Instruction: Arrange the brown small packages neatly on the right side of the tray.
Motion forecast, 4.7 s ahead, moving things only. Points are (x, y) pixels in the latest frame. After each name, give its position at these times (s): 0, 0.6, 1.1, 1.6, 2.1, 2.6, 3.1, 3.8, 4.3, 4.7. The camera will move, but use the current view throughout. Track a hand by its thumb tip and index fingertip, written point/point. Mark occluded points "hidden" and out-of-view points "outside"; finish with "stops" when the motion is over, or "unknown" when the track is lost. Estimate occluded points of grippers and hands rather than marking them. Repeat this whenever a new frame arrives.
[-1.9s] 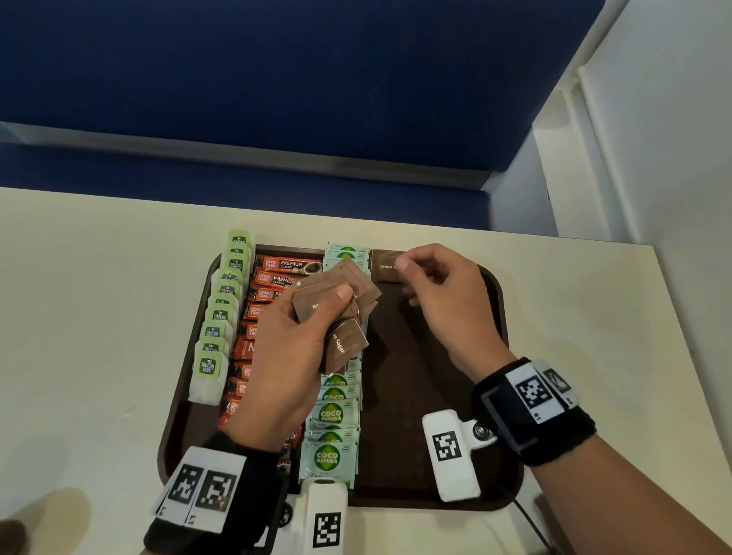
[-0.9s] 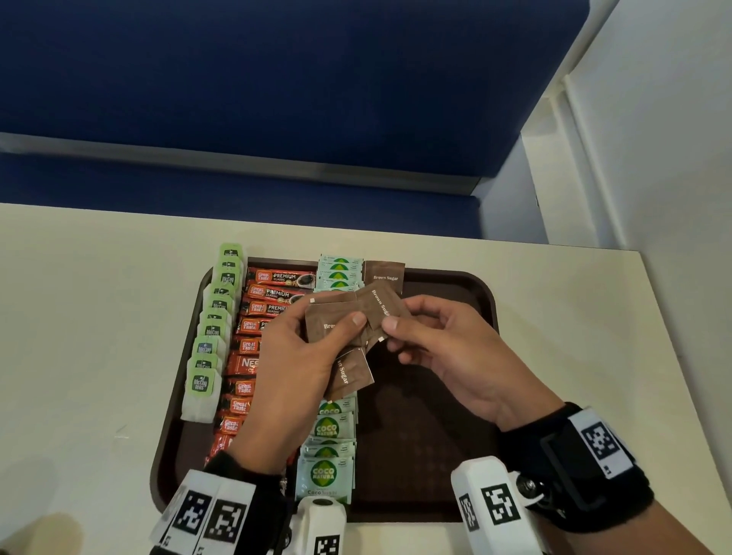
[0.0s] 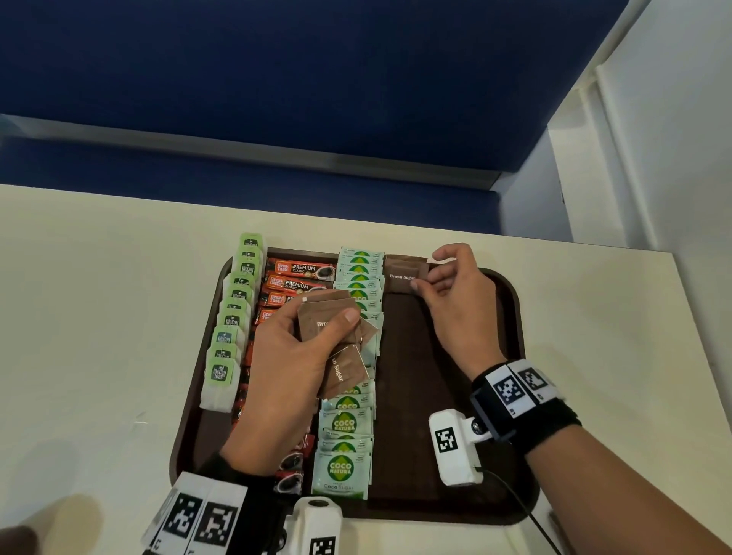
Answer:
bunch of brown sugar packets: (336, 335) (335, 333) (357, 349) (350, 344) (336, 340) (337, 337) (356, 359) (358, 356) (343, 356) (341, 353)
brown sugar packet: hidden hidden (364, 301) (399, 292) (405, 296) (403, 294) hidden hidden hidden hidden
brown sugar packet: hidden hidden hidden hidden hidden hidden (364, 311) (394, 303) (406, 309) (407, 307)
left hand: (354, 315)/(344, 293) (352, 312)/(343, 292) (357, 290)/(369, 290) (361, 307)/(363, 299) (344, 305)/(345, 294) (344, 301)/(342, 290) (350, 292)/(371, 302) (372, 322)/(368, 302) (354, 323)/(351, 305) (353, 319)/(350, 303)
right hand: (416, 279)/(435, 258) (414, 277)/(439, 261) (373, 317)/(377, 306) (416, 300)/(414, 292) (412, 299)/(431, 287) (410, 296)/(432, 285) (365, 325)/(379, 306) (401, 316)/(399, 307) (419, 303)/(422, 289) (413, 300)/(425, 281)

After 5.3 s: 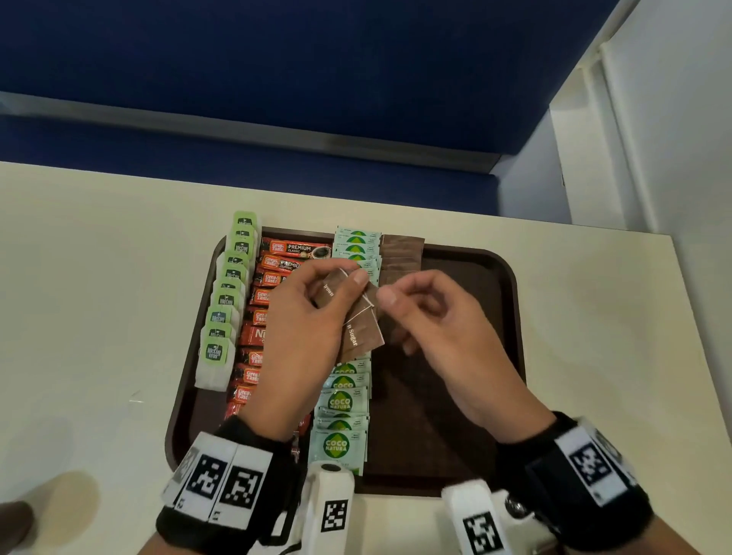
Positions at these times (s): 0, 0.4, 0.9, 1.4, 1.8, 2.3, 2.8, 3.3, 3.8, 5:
bunch of brown sugar packets: (351, 314) (351, 303) (347, 309) (341, 314) (343, 311) (346, 311) (357, 325) (356, 326) (365, 328) (335, 314)
brown sugar packet: (363, 333) (397, 299) (427, 281) (402, 304) (401, 300) (398, 301) hidden hidden hidden hidden
brown sugar packet: hidden hidden hidden hidden hidden hidden (383, 305) (392, 304) (408, 301) (400, 313)
left hand: (363, 273)/(361, 263) (367, 278)/(363, 261) (347, 283)/(340, 263) (340, 291)/(332, 271) (341, 289)/(333, 270) (346, 287)/(340, 270) (363, 284)/(370, 277) (373, 306)/(361, 282) (368, 310)/(361, 293) (328, 297)/(318, 280)
right hand: (382, 297)/(394, 290) (402, 305)/(410, 284) (442, 280)/(447, 261) (410, 299)/(407, 285) (409, 294)/(414, 271) (412, 288)/(425, 269) (386, 324)/(409, 298) (401, 322)/(401, 310) (417, 315)/(421, 302) (409, 316)/(429, 286)

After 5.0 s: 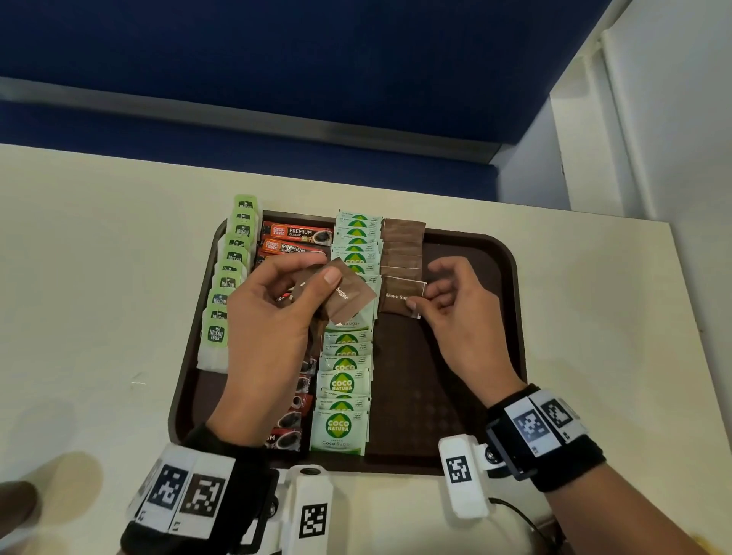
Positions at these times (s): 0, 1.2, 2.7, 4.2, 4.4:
bunch of brown sugar packets: (337, 294) (331, 304) (333, 334) (368, 305) (368, 322)
brown sugar packet: hidden hidden hidden (404, 302) (399, 322)
left hand: (331, 277)/(320, 260) (325, 276)/(321, 267) (348, 293)/(342, 286) (380, 295)/(385, 290) (375, 317)/(379, 310)
right hand: (411, 299)/(430, 269) (405, 314)/(407, 308) (420, 316)/(420, 311) (405, 316)/(408, 302) (405, 312)/(404, 302)

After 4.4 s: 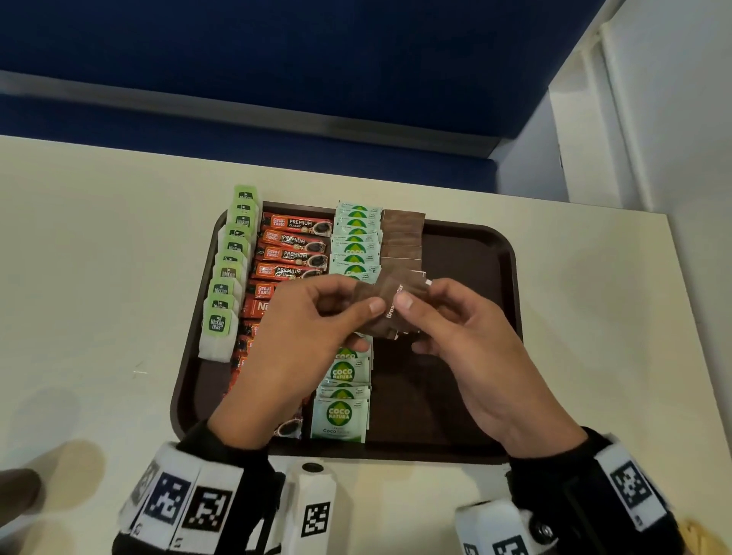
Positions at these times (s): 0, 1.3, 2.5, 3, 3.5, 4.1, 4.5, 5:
brown sugar packet: (399, 309) (401, 325) hidden hidden hidden hidden hidden hidden
brown sugar packet: hidden (330, 277) (399, 342) stops
bunch of brown sugar packets: hidden hidden hidden (601, 517) (601, 517) outside outside outside
left hand: (376, 305)/(380, 297) (313, 280)/(315, 259) (352, 311)/(345, 295) (348, 318)/(340, 302) (391, 321)/(397, 317) (613, 511)/(614, 480) (602, 527)/(610, 468) (570, 527)/(612, 510)
right hand: (405, 298)/(404, 290) (411, 328)/(421, 323) (412, 342)/(413, 336) (409, 336)/(422, 318) (441, 363)/(457, 347) outside outside outside

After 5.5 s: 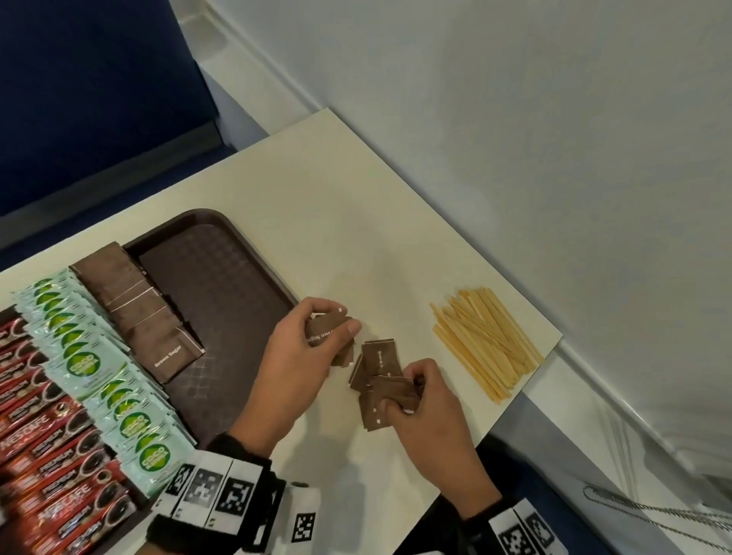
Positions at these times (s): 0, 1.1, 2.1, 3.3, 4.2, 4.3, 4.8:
bunch of brown sugar packets: (368, 368) (340, 363) (272, 351) (33, 426) outside outside outside
brown sugar packet: hidden hidden hidden (155, 400) (159, 372) (160, 371) hidden
left hand: (355, 320)/(346, 314) (320, 336)/(319, 329) (235, 321)/(265, 314) (98, 406)/(73, 386) (18, 433)/outside (20, 432)/outside (75, 403)/(47, 383)
right hand: (387, 403)/(401, 383) (363, 389)/(375, 335) (283, 367)/(278, 344) (181, 382)/(174, 379) (175, 361)/(176, 334) (174, 361)/(177, 332) (75, 413)/(92, 385)

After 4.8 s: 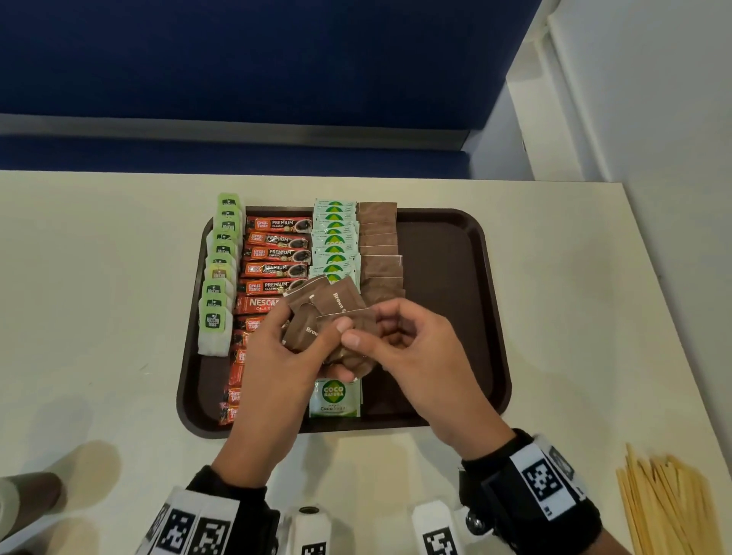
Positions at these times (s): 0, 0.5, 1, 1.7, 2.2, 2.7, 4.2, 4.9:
bunch of brown sugar packets: (324, 317) (340, 317) (336, 314) (335, 320) (332, 333) (299, 324) (327, 333) (315, 329)
brown sugar packet: (356, 332) (374, 331) (376, 325) (381, 329) (376, 344) (386, 353) hidden hidden
brown sugar packet: hidden hidden hidden hidden hidden (327, 347) (369, 352) (384, 345)
left hand: (346, 324)/(333, 293) (364, 343)/(348, 300) (361, 348)/(345, 295) (350, 338)/(344, 301) (343, 340)/(341, 309) (306, 328)/(299, 299) (350, 342)/(333, 317) (331, 333)/(318, 309)
right hand: (349, 334)/(361, 318) (381, 336)/(384, 322) (379, 338)/(386, 322) (382, 342)/(388, 326) (384, 355)/(379, 335) (389, 359)/(395, 347) (362, 371)/(373, 357) (405, 355)/(404, 347)

